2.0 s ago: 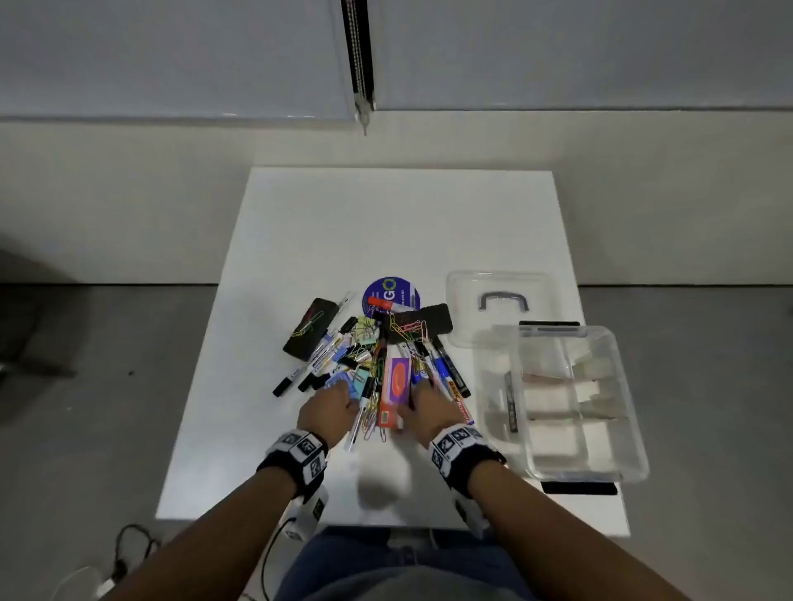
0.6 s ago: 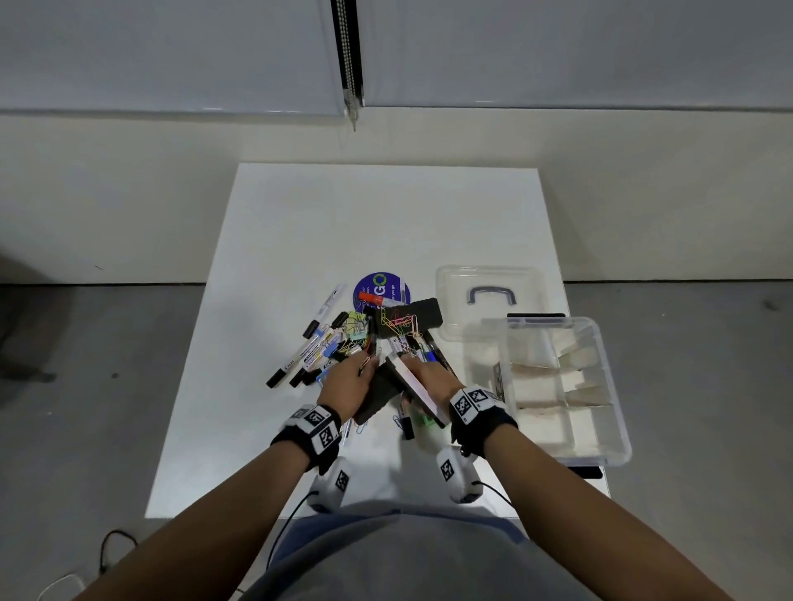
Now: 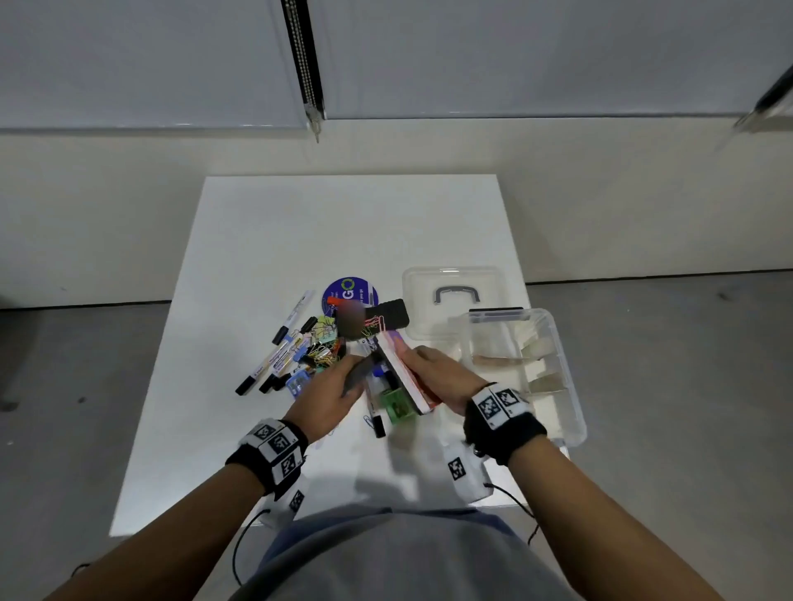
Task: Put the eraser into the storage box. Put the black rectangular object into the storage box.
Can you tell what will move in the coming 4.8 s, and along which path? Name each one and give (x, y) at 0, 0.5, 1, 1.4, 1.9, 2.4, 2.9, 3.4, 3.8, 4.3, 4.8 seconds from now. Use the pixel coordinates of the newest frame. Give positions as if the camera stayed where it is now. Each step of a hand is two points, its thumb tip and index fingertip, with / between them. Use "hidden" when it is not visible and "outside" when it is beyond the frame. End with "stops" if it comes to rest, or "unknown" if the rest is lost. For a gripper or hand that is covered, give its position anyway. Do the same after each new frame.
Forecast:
pink and orange eraser: (408, 371) (508, 433) (530, 448) stops
black and blue eraser: (361, 371) (471, 371) (534, 396) (532, 428) (511, 438) (524, 430) stops
black rectangular eraser: (380, 317) (380, 317) (380, 317) (380, 317) (380, 317) (391, 314) (399, 314) (398, 344) (393, 357) (529, 349) (509, 420)
left hand: (365, 384)/(368, 366) (458, 386)/(456, 372) (511, 400)/(520, 377) (488, 400)/(490, 369) (488, 400)/(487, 375) (385, 327)/(390, 299) (393, 338)/(388, 302) (402, 332)/(393, 348) (357, 340)/(350, 348) (473, 375)/(480, 363) (489, 367)/(473, 342)
right hand: (396, 344)/(398, 374) (522, 425)/(510, 422) (560, 410)/(555, 375) (569, 445)/(554, 435) (540, 429)/(529, 429) (502, 401)/(505, 403) (426, 332)/(434, 312) (411, 325)/(410, 331) (411, 339)/(421, 346) (546, 355)/(540, 336) (530, 444)/(522, 429)

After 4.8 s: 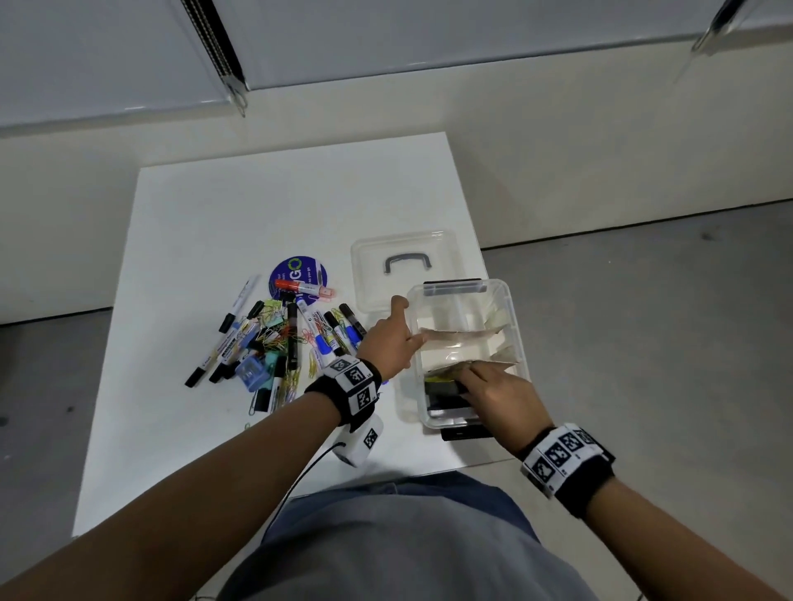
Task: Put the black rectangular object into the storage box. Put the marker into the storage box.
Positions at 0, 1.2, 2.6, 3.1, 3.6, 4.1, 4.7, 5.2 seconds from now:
bunch of blue and black markers: (349, 327) (335, 322) (428, 345) (432, 352) stops
white marker with red label: hidden (310, 327) (314, 309) (410, 313) (458, 346) (448, 343) (436, 341) (436, 341)
bunch of white markers with black caps: (226, 347) (226, 347) (226, 347) (226, 347) (226, 347) (226, 347) (230, 327) (228, 331)
left hand: (426, 333)/(409, 310) (319, 366)/(300, 354) (313, 328)/(308, 328) (393, 325)/(394, 326) (446, 345)/(449, 346) (338, 335)/(333, 329) (237, 342)/(226, 334) (239, 357)/(219, 346)
right hand: (470, 406)/(461, 392) (345, 348)/(362, 330) (454, 337)/(430, 336) (458, 310)/(456, 314) (483, 336)/(480, 309) (382, 316)/(372, 307) (291, 339)/(302, 335) (299, 349)/(319, 330)

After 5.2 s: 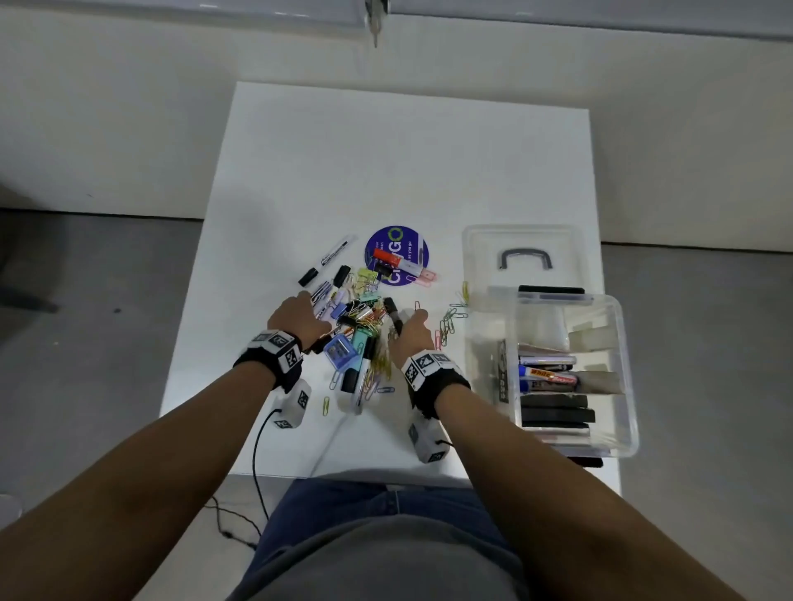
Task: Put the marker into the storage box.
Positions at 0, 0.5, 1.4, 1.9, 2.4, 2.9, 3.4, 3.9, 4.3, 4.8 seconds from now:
bunch of black markers: (394, 316) (376, 350) (416, 328) (564, 329) (561, 370) hidden hidden hidden hidden hidden
bunch of white markers with black caps: (325, 297) (332, 308) (348, 319) (443, 327) (510, 358) (590, 375) (556, 375) stops
slim white marker with black cap: (326, 260) (326, 260) (326, 260) (326, 260) (326, 260) (326, 260) (326, 260) (326, 260) (337, 252) (324, 313)
left hand: (330, 326)/(308, 308) (333, 330)/(315, 326) (356, 334)/(340, 344) (461, 352)/(459, 343) (494, 369)/(492, 364) (580, 380)/(587, 363) (540, 366)/(538, 359) (452, 295)/(453, 298) (336, 274)/(328, 256) (317, 331)/(324, 326)
right hand: (397, 334)/(416, 316) (387, 351)/(395, 330) (412, 335)/(431, 333) (567, 344)/(568, 343) (590, 362)/(584, 365) (639, 381)/(631, 355) (627, 383)/(626, 353) (572, 335)/(575, 295) (422, 296)/(417, 262) (406, 298)/(413, 279)

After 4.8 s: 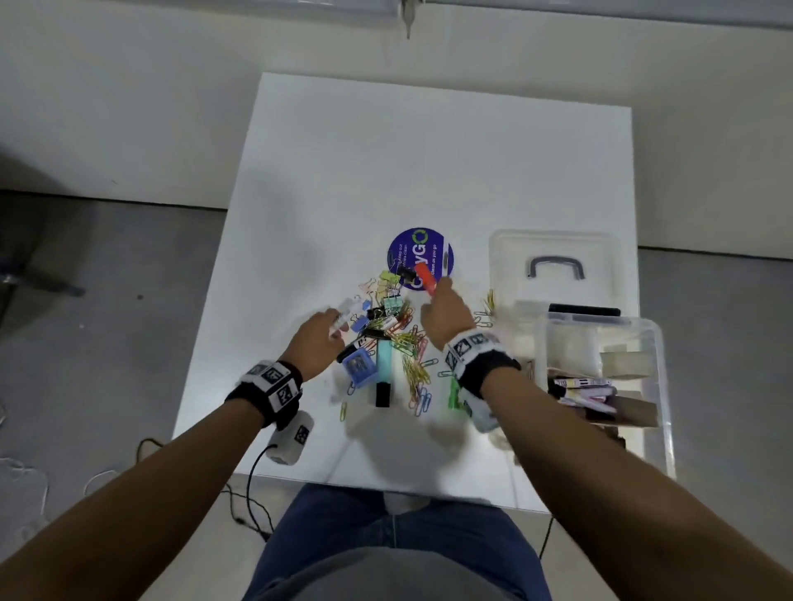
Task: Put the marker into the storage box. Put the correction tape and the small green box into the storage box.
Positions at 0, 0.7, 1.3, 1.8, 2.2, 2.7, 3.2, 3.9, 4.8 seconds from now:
slim white marker with black cap: (344, 316) (380, 333) (388, 316) (590, 390) (628, 407) hidden hidden hidden hidden
orange highlighter: (426, 278) (423, 336) (605, 407) (641, 454) (641, 454) (641, 454) hidden hidden hidden
teal highlighter: (384, 371) (419, 360) (593, 409) hidden hidden hidden hidden hidden hidden
blue correction tape: (359, 366) (359, 366) (359, 366) (359, 366) (359, 366) (366, 395) (393, 362) (594, 457) hidden
small green box: (456, 394) (456, 394) (456, 394) (456, 394) (454, 390) (452, 385) (449, 380) (602, 440) (595, 440)
left hand: (337, 335)/(344, 330) (362, 344)/(357, 326) (377, 336)/(368, 316) (560, 397)/(557, 392) (616, 413)/(638, 393) (385, 382)/(361, 350) (409, 374)/(388, 360) (586, 466)/(593, 441) (422, 334)/(417, 326)
right hand: (429, 305)/(437, 284) (414, 367)/(427, 351) (607, 408)/(594, 393) (667, 401)/(664, 373) (667, 399)/(661, 373) (480, 396)/(470, 363) (458, 408)/(463, 371) (602, 470)/(612, 429) (511, 356)/(503, 350)

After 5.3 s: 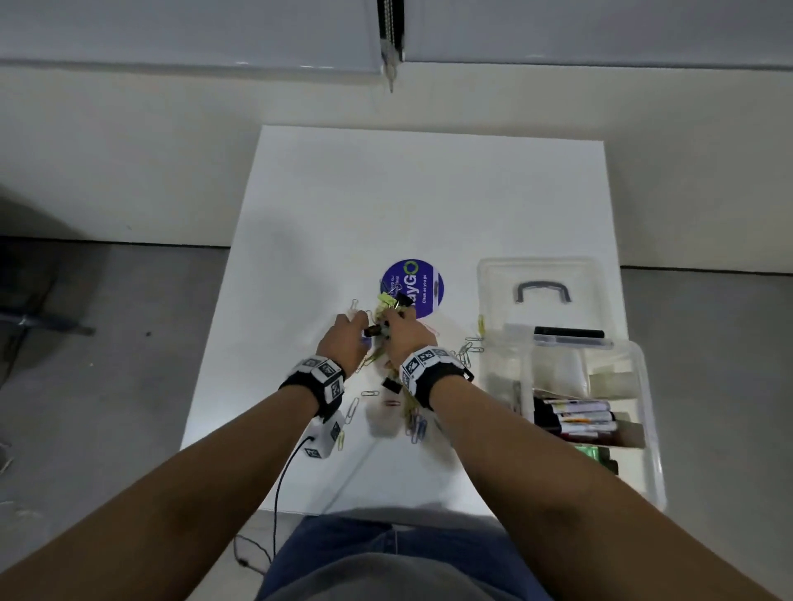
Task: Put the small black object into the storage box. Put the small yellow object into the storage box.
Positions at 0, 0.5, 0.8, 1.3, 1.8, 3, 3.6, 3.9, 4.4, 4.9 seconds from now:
black binder clip: (372, 331) (367, 327) (371, 328) (479, 329) hidden hidden hidden hidden hidden hidden
black binder clip: hidden (409, 327) (412, 344) (581, 363) hidden hidden hidden hidden hidden hidden
black binder clip: (404, 300) (404, 300) (404, 300) (404, 300) (404, 300) (427, 298) (424, 308) (422, 313) (557, 339) hidden
yellow binder clip: (387, 301) (387, 301) (387, 301) (387, 301) (387, 301) (387, 301) (380, 317) (378, 316) (500, 341) (517, 354)
left hand: (365, 341)/(363, 330) (354, 333)/(348, 336) (375, 334)/(367, 320) (483, 334)/(475, 339) (548, 359)/(558, 343) (344, 303)/(354, 295) (372, 323)/(375, 306) (375, 321)/(369, 314) (496, 353)/(491, 335) (539, 371)/(554, 339)
right hand: (394, 339)/(387, 320) (411, 332)/(411, 323) (419, 344)/(413, 339) (590, 364)/(575, 359) (595, 365)/(579, 349) (427, 303)/(428, 293) (401, 325)/(402, 309) (408, 325)/(415, 316) (538, 344)/(544, 340) (575, 377)/(566, 344)

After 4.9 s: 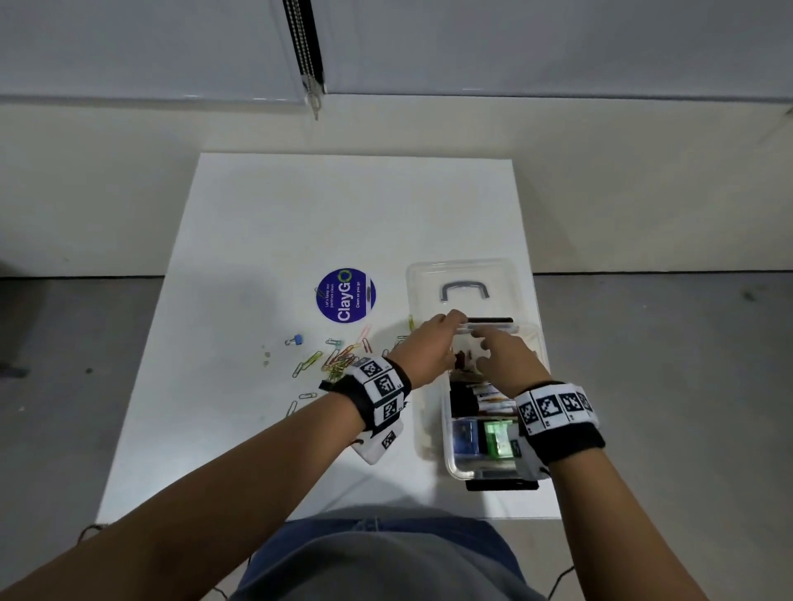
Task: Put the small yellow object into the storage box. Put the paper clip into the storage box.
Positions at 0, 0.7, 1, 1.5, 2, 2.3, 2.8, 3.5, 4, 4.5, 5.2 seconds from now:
yellow binder clip: (434, 342) (456, 357) (456, 357) (456, 357) hidden hidden hidden hidden hidden hidden hidden
black binder clip: (327, 387) (327, 387) (327, 387) (327, 387) (380, 358) (472, 353) hidden hidden hidden hidden hidden
colorful paper clips: (339, 361) (339, 361) (339, 361) (339, 361) (339, 361) (339, 361) (339, 361) (339, 361) (336, 378) (334, 382) (347, 385)
left hand: (451, 355)/(462, 325) (297, 346)/(300, 335) (292, 345)/(293, 341) (329, 388)/(317, 375) (390, 366)/(383, 352) (469, 361)/(472, 338) (320, 371)/(307, 341) (337, 308)/(326, 281) (302, 391)/(298, 353) (305, 406)/(304, 374) (314, 362)/(322, 352)
right hand: (481, 357)/(474, 330) (341, 349)/(341, 332) (341, 343)/(351, 332) (374, 360)/(378, 344) (446, 348)/(440, 341) (490, 356)/(482, 342) (368, 348)/(369, 328) (378, 353)/(396, 320) (356, 371)/(354, 341) (350, 403)/(358, 359) (380, 355)/(375, 348)

